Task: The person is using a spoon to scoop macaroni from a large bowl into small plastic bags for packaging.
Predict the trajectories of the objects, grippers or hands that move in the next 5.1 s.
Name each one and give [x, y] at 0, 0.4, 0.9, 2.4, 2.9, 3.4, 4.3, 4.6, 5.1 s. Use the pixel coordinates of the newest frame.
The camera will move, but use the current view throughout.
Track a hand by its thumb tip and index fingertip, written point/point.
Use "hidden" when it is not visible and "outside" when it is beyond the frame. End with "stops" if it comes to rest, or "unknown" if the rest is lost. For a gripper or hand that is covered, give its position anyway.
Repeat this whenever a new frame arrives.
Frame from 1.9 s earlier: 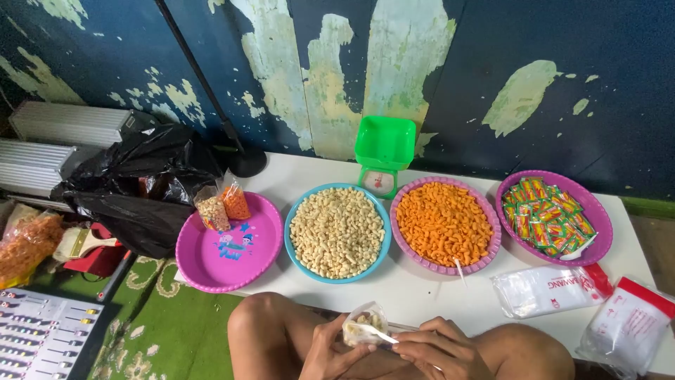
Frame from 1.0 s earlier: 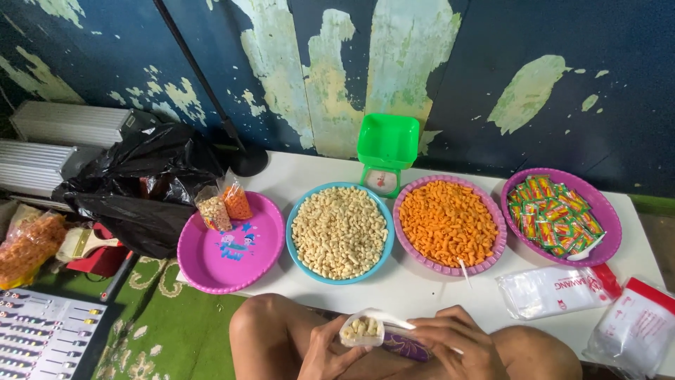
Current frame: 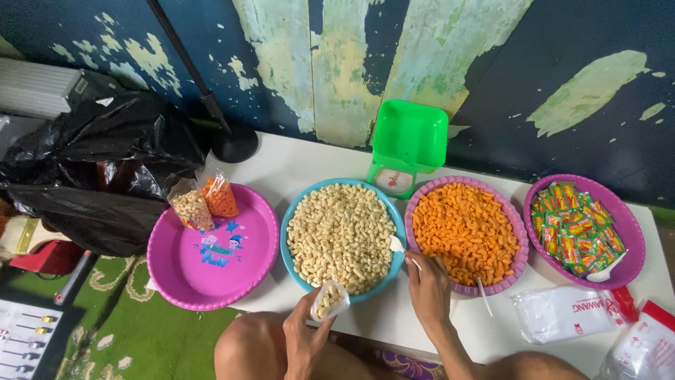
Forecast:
white plastic spoon: [404, 252] [402, 262] [402, 261] [402, 261] [391, 256] [395, 257] [400, 345] [414, 375] outside
small clear plastic bag of pale macaroni: [329, 301] [331, 302] [334, 302] [335, 303] [336, 304] [337, 303] [364, 328] [365, 338] [372, 359]
left hand: [332, 314]/[323, 287] [336, 313]/[326, 291] [336, 314]/[326, 291] [340, 314]/[329, 292] [339, 315]/[329, 292] [339, 315]/[329, 292] [377, 345]/[363, 317] [378, 358]/[364, 341] [385, 379]/[374, 350]
right hand: [408, 262]/[407, 252] [414, 269]/[412, 264] [413, 270]/[414, 264] [417, 272]/[416, 265] [402, 263]/[399, 259] [406, 265]/[403, 258] [415, 361]/[404, 356] outside outside

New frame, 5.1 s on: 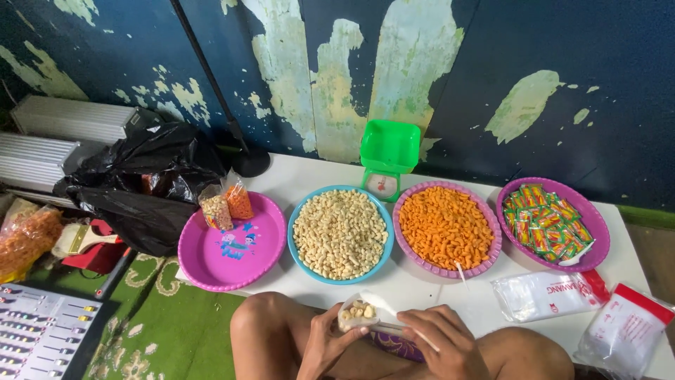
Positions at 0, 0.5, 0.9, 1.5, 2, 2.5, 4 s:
white plastic spoon: [401, 320] [410, 333] hidden hidden hidden hidden hidden
small clear plastic bag of pale macaroni: [360, 315] [374, 343] [378, 347] [371, 335] [367, 332] [365, 335] [374, 359]
left hand: [369, 327]/[362, 310] [381, 361]/[365, 326] [384, 366]/[379, 336] [378, 355]/[372, 328] [366, 348]/[355, 321] [363, 359]/[348, 327] outside/[378, 364]
right hand: [404, 328]/[400, 313] [392, 332]/[413, 339] [400, 329]/[411, 344] [386, 360]/[384, 342] [358, 352]/[363, 347] [374, 364]/[367, 338] [375, 359]/[365, 346]

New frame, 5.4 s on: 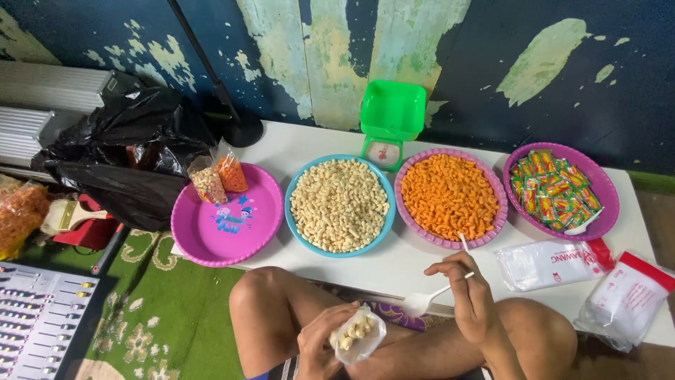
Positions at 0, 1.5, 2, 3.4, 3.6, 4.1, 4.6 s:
white plastic spoon: [432, 296] [356, 191] [339, 197] [357, 229] [375, 223] stops
small clear plastic bag of pale macaroni: [356, 335] [273, 228] [266, 227] [282, 225] stops
left hand: [362, 338]/[354, 315] [294, 231]/[272, 215] [289, 224]/[264, 214] [298, 232]/[279, 219] stops
right hand: [457, 269]/[428, 273] [365, 207]/[361, 190] [366, 215]/[341, 201] [368, 247]/[361, 230] [385, 241]/[383, 224] [391, 239]/[389, 229] [383, 238]/[380, 227]

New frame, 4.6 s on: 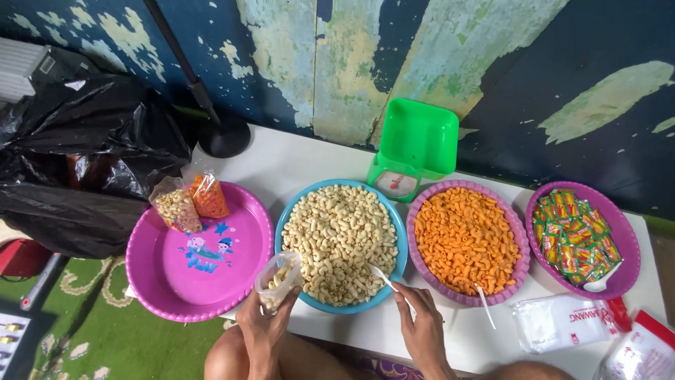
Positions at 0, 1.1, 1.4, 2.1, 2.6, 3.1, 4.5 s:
white plastic spoon: [387, 281] [387, 281] [391, 283] [428, 372] outside outside [407, 267]
small clear plastic bag of pale macaroni: [278, 281] [278, 281] [288, 283] outside outside outside [322, 311]
left hand: [298, 290]/[272, 268] [298, 291]/[274, 271] [305, 296]/[281, 270] outside outside outside [330, 327]/[315, 306]
right hand: [398, 298]/[392, 282] [408, 284]/[397, 280] [413, 288]/[402, 282] outside/[436, 366] outside outside [426, 276]/[419, 270]

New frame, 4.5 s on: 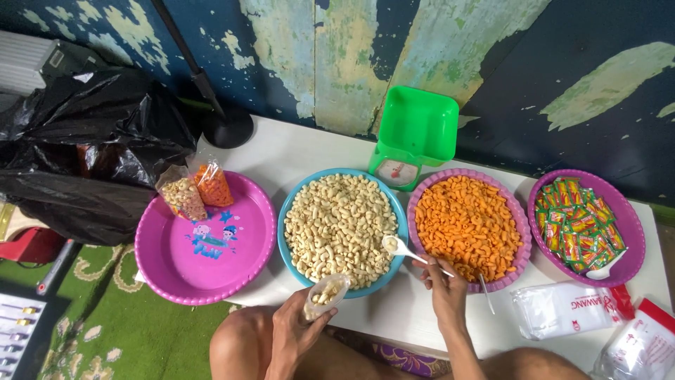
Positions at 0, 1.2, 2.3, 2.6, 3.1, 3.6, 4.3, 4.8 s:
white plastic spoon: [409, 253] outside outside outside [442, 287] [408, 237] [401, 244] [397, 238]
small clear plastic bag of pale macaroni: [326, 296] outside outside outside [333, 324] [319, 283] stops
left hand: [333, 311]/[319, 290] outside outside outside [346, 343]/[329, 307] [329, 295]/[312, 271] stops
right hand: [428, 262]/[421, 257] outside outside outside [471, 301]/[459, 298] [422, 248]/[416, 243] [417, 251]/[411, 246] [411, 245]/[407, 240]

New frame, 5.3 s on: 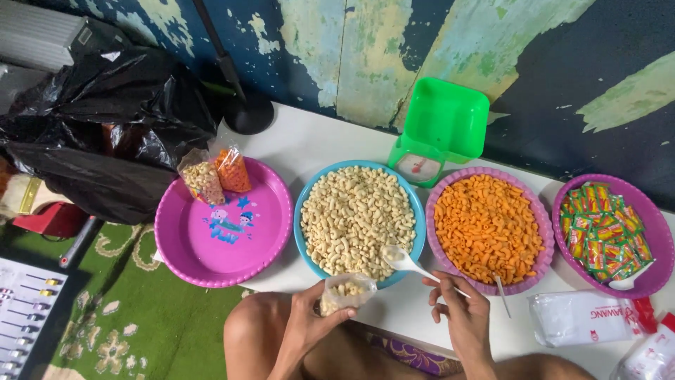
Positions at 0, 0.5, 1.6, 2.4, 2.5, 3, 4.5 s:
white plastic spoon: [415, 267] [423, 375] outside [440, 297] [435, 271] [425, 240] [420, 288]
small clear plastic bag of pale macaroni: [346, 294] [381, 363] outside [319, 286] [317, 271] [323, 272] [352, 310]
left hand: [357, 310]/[350, 280] outside/[395, 343] outside [333, 301]/[319, 273] [328, 282]/[311, 258] [337, 281]/[322, 256] [363, 325]/[358, 295]
right hand: [444, 283]/[432, 275] outside outside [465, 314]/[460, 306] [460, 288]/[451, 279] [435, 257]/[433, 246] [457, 301]/[442, 291]

